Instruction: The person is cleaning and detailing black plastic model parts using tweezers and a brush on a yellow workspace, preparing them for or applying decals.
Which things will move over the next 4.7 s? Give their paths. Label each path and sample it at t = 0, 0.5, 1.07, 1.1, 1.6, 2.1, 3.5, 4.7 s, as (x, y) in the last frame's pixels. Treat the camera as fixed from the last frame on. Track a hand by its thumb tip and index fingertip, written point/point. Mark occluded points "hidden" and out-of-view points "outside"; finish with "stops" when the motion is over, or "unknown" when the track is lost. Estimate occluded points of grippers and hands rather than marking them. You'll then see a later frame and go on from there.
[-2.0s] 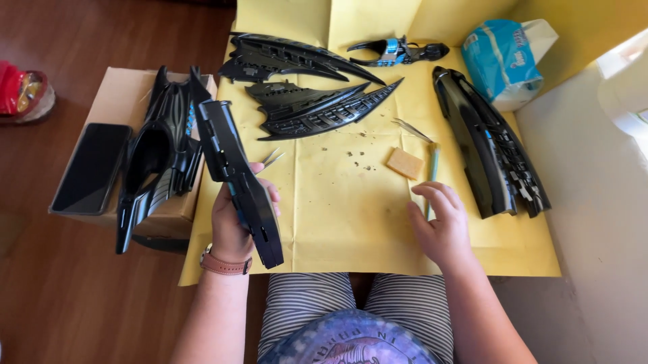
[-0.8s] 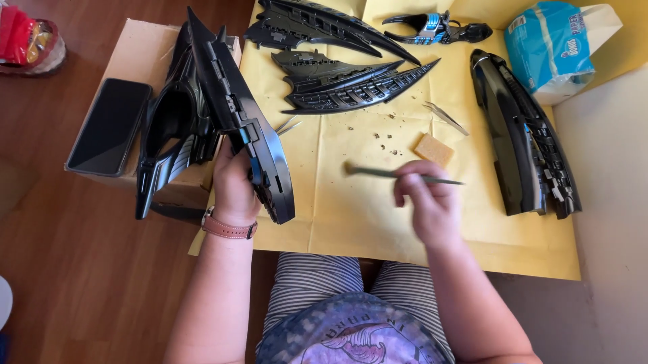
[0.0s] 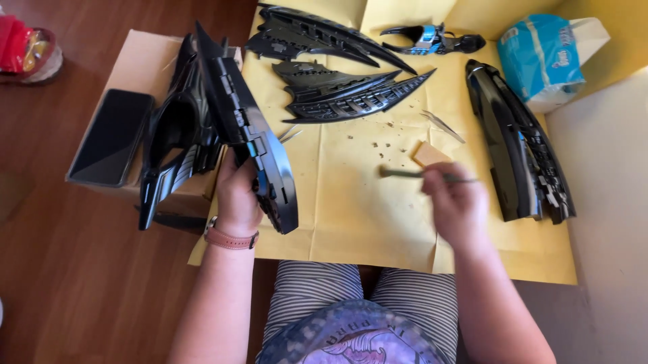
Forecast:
black model hull with blue-trimmed cockpit: (248, 133) (242, 133) (249, 137) (250, 138) (256, 138) (252, 140) (246, 142) (226, 223)
green-handled brush: (423, 175) (349, 147) (361, 107) (352, 109) (360, 135) (428, 140) (486, 167) (487, 218)
straight black tweezers: (290, 135) (290, 135) (290, 135) (290, 135) (290, 135) (290, 135) (290, 135) (264, 158)
left hand: (257, 153)/(256, 135) (257, 150)/(256, 135) (259, 159)/(260, 143) (259, 159)/(261, 143) (263, 161)/(265, 148) (264, 159)/(264, 148) (259, 163)/(258, 149) (234, 235)/(237, 213)
right hand: (431, 173)/(427, 172) (350, 142)/(348, 142) (359, 102)/(358, 101) (347, 105)/(346, 102) (356, 131)/(353, 128) (421, 135)/(419, 139) (471, 165)/(471, 166) (281, 152)/(282, 154)

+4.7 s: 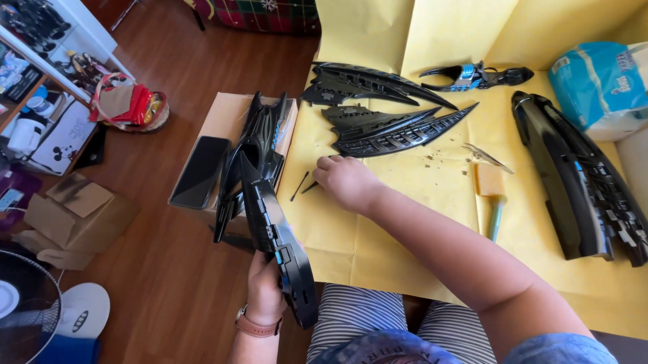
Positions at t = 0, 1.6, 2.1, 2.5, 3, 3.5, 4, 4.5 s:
black model hull with blue-trimmed cockpit: (277, 241) hidden (274, 237) (326, 191) (467, 225) (421, 203) (415, 185) (426, 184)
long black model side panel: (557, 180) (557, 180) (557, 180) (557, 180) (557, 180) (557, 180) (559, 161) (556, 165)
straight black tweezers: (312, 186) (315, 201) stops
right hand: (327, 181)/(328, 183) (393, 160)/(383, 108) (393, 163)/(387, 109) (427, 147)/(422, 121) (521, 192)/(498, 174) (599, 179)/(622, 160) (546, 200)/(587, 168) (541, 196)/(584, 160)

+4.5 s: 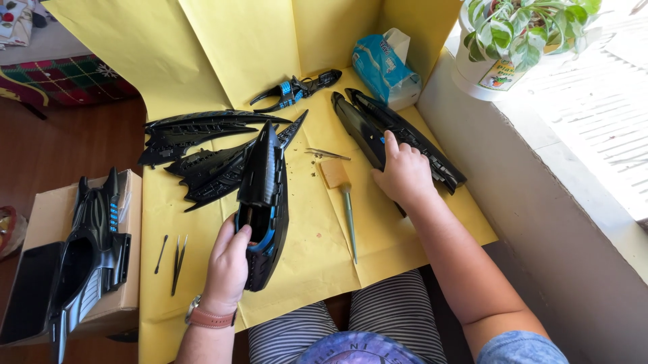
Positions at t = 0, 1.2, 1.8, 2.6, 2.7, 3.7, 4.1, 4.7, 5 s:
black model hull with blue-trimmed cockpit: (263, 207) (372, 145) stops
long black model side panel: (373, 144) (489, 141) (462, 137) (272, 139) (251, 140) (221, 137) (221, 130) stops
curved silver tweezers: (329, 154) (329, 154) (329, 154) hidden hidden (318, 151) (317, 126) (309, 124) (294, 157)
left hand: (245, 227)/(254, 211) (381, 150)/(344, 150) (374, 160)/(365, 160) (304, 139)/(306, 126) (275, 133)/(281, 125) (220, 130)/(257, 126) (225, 129)/(259, 132) (225, 131)/(250, 134) (241, 126)/(243, 137)
right hand: (376, 171)/(390, 131) (485, 211)/(492, 164) (467, 202)/(470, 164) (303, 171)/(298, 158) (306, 157)/(298, 152) (335, 149)/(330, 142) (329, 134)/(324, 126) (317, 138)/(311, 122) (286, 166)/(281, 160)

